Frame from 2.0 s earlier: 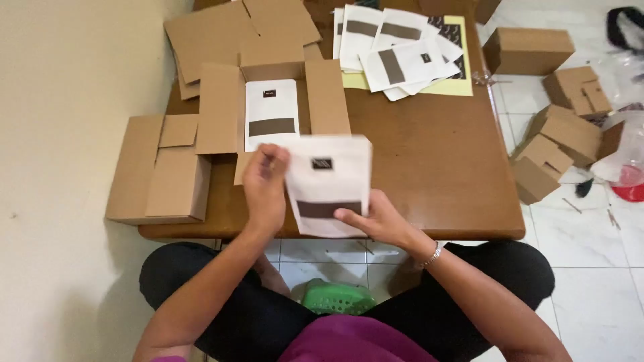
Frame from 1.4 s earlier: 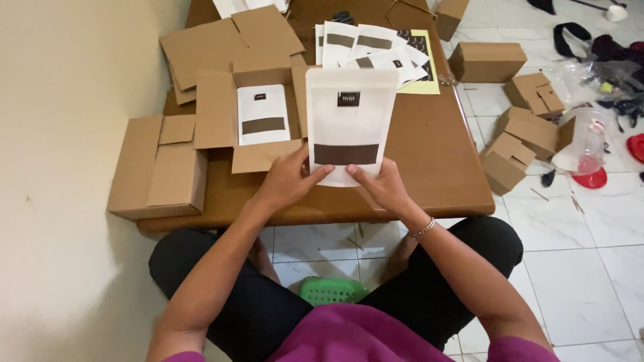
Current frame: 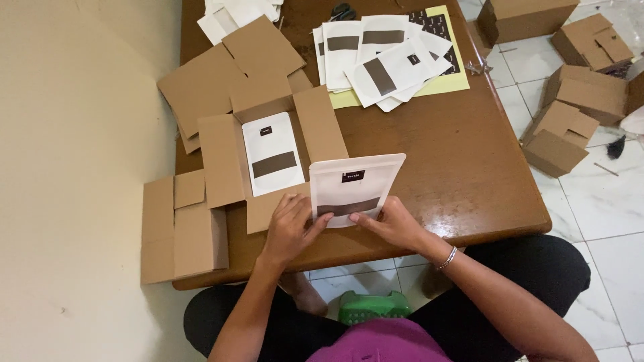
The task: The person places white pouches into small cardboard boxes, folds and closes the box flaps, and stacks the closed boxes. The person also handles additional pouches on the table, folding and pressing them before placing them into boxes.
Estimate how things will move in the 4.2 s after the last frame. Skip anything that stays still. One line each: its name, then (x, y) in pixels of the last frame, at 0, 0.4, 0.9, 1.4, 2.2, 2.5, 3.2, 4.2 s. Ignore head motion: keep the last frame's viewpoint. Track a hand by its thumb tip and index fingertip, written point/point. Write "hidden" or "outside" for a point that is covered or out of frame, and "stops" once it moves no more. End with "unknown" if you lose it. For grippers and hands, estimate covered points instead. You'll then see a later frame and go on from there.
white pouch with window and black label: (352, 191) (349, 191) (353, 190) (338, 105) (271, 151) (278, 148) (274, 148) (260, 144)
left hand: (331, 215)/(318, 215) (331, 212)/(319, 213) (332, 212)/(321, 213) (314, 166)/(296, 152) (259, 166)/(235, 149) (299, 183)/(301, 178) (311, 166)/(303, 169) (289, 167)/(299, 154)
right hand: (351, 215)/(350, 210) (354, 215)/(351, 211) (353, 221)/(348, 211) (353, 163)/(351, 156) (366, 180)/(359, 179) (363, 184)/(355, 182) (355, 193)/(347, 191) (355, 194)/(347, 192)

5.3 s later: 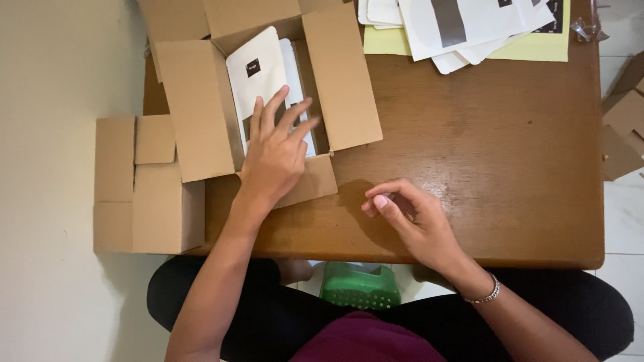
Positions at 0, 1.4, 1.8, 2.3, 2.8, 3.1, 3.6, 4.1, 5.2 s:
white pouch with window and black label: (466, 16) (455, 9) (464, 18) (357, 156) (399, 194) (384, 210) (375, 228) (378, 234) (373, 238)
open cardboard box: (272, 94) (258, 92) (252, 87) stops
left hand: (298, 137)/(315, 126) (319, 177)/(330, 147) (314, 172)/(317, 144) (383, 211)/(380, 176) (373, 215)/(372, 222) (357, 202)/(359, 198) (358, 199)/(346, 225) (356, 202)/(342, 229) (358, 200)/(367, 194)
right hand: (379, 199)/(368, 192) (412, 56)/(421, 19) (472, 57)/(467, 37) (396, 202)/(411, 172) (399, 216)/(397, 207) (403, 201)/(397, 203) (395, 199)/(402, 220) (394, 200)/(402, 221) (403, 199)/(389, 194)

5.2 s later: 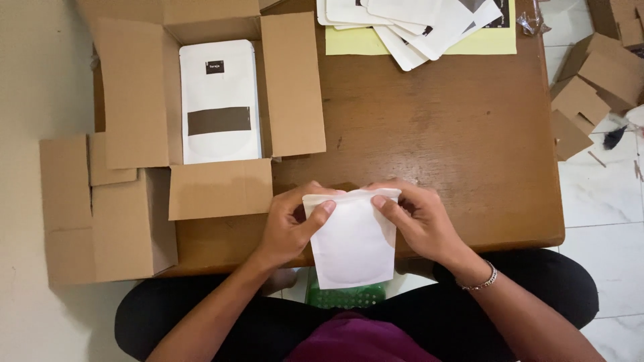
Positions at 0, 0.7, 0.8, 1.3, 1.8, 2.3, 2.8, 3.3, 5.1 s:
white pouch with window and black label: (353, 238) (350, 254) (352, 249) (350, 277) (346, 268) (354, 229) (356, 224) (349, 221) (349, 227)
left hand: (335, 202)/(344, 195) (324, 205)/(338, 203) (323, 207)/(343, 204) (329, 218)/(339, 227) (324, 215)/(330, 227) (317, 207)/(309, 160) (335, 202)/(331, 220) (342, 205)/(329, 218) (338, 198)/(338, 192)
right hand: (379, 197)/(365, 193) (380, 203)/(366, 197) (375, 210)/(363, 200) (375, 228)/(363, 232) (388, 228)/(371, 238) (385, 200)/(378, 164) (381, 198)/(385, 205) (374, 193)/(383, 167) outside

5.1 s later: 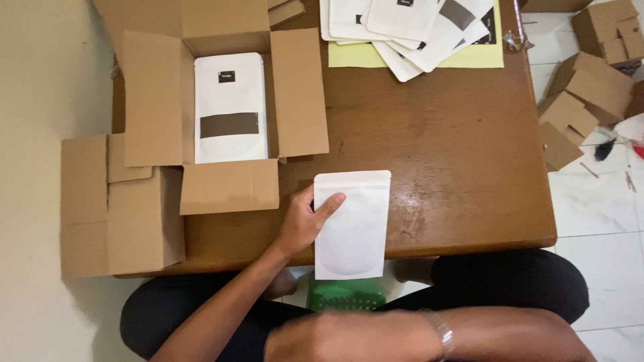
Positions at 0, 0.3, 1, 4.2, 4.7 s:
left hand: (341, 197)/(341, 192) (346, 191)/(331, 209) (345, 192)/(333, 209) (319, 184)/(320, 205) (326, 184)/(321, 210)
right hand: outside outside (420, 145)/(412, 174) unknown

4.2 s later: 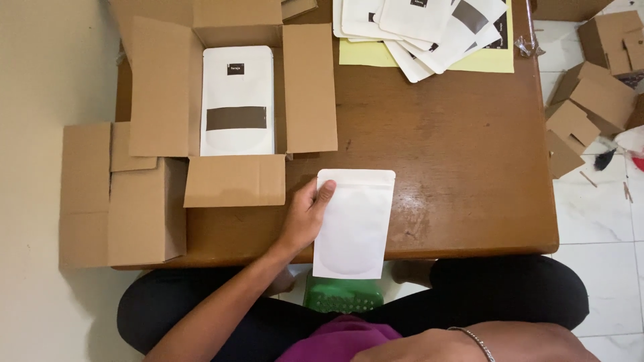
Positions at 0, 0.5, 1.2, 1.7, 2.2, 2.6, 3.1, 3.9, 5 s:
left hand: (328, 183)/(326, 204) (334, 184)/(327, 210) (331, 187)/(312, 210) (335, 188)/(332, 209) (332, 191)/(338, 218) (322, 189)/(334, 212) (330, 194)/(333, 216) (330, 194)/(330, 227) (321, 192)/(333, 216)

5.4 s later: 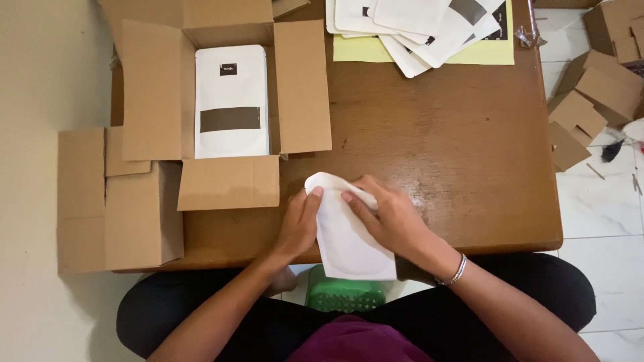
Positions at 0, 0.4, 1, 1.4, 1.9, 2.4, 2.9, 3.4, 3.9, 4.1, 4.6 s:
right hand: (348, 197)/(347, 193) (351, 198)/(350, 195) (356, 194)/(355, 194) (358, 191)/(360, 199) (351, 193)/(351, 192) (353, 194)/(361, 204) (352, 191)/(357, 200) (359, 188)/(360, 199) (359, 180)/(365, 193) stops

